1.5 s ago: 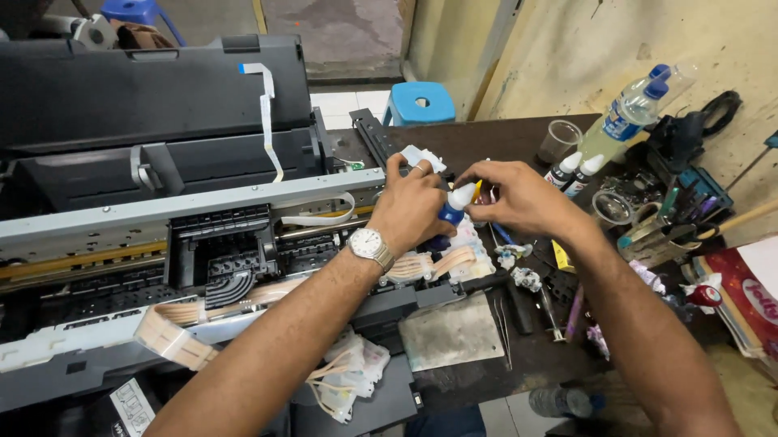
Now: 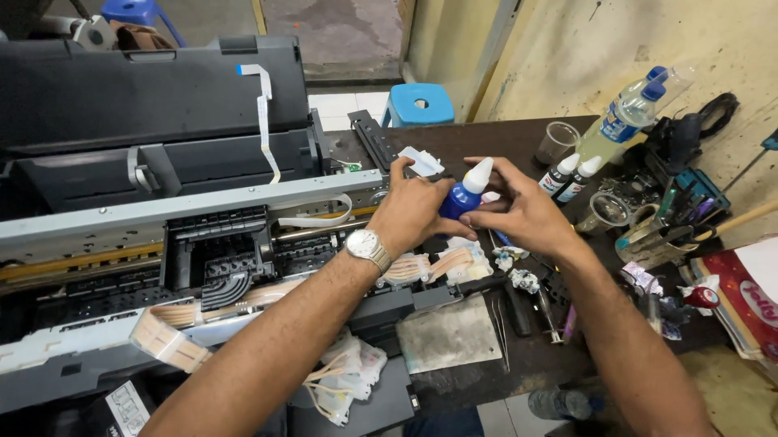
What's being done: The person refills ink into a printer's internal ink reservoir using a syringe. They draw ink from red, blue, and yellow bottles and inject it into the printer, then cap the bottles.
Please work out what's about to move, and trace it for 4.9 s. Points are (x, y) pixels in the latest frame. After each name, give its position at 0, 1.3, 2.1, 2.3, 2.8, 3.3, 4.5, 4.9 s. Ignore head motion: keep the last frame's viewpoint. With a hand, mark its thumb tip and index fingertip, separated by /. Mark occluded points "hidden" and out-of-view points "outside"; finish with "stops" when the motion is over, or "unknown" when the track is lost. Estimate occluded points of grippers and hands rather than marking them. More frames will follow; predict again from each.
left hand: (475, 241)/(452, 188) (472, 228)/(446, 198) (474, 230)/(446, 195) (475, 227)/(444, 196) (472, 232)/(447, 196) (474, 227)/(444, 197) (480, 233)/(450, 218) (486, 230)/(449, 214)
right hand: (463, 224)/(465, 162) (456, 189)/(479, 167) (471, 193)/(472, 169) (458, 184)/(486, 173) (459, 199)/(484, 179) (458, 192)/(468, 176) (464, 181)/(462, 170) (467, 188)/(470, 174)

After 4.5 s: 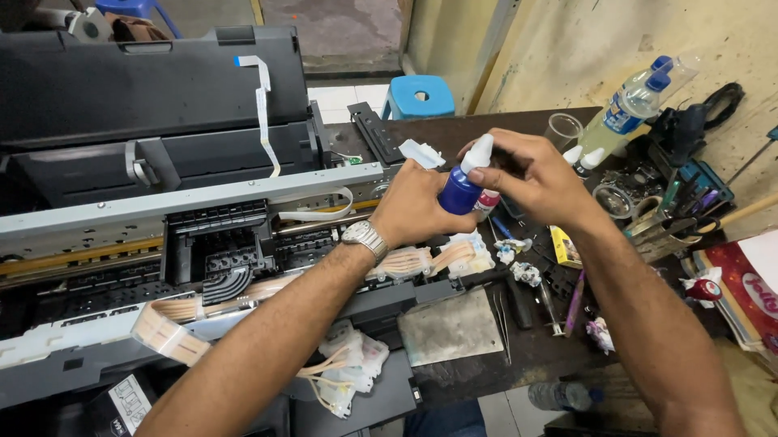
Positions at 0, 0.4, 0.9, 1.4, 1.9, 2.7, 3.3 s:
blue ink bottle with white cap: (462, 187) (464, 190) (463, 190) (469, 190) (520, 210) (496, 222) (498, 218)
left hand: (481, 226)/(451, 210) (487, 222)/(450, 206) (486, 225)/(451, 199) (487, 224)/(452, 199) (494, 208)/(458, 177) (490, 201)/(457, 186) (490, 199)/(456, 190)
right hand: (465, 173)/(463, 162) (468, 180)/(471, 166) (466, 175)/(470, 166) (467, 176)/(474, 160) (536, 199)/(548, 198) (501, 220)/(516, 210) (528, 217)/(536, 206)

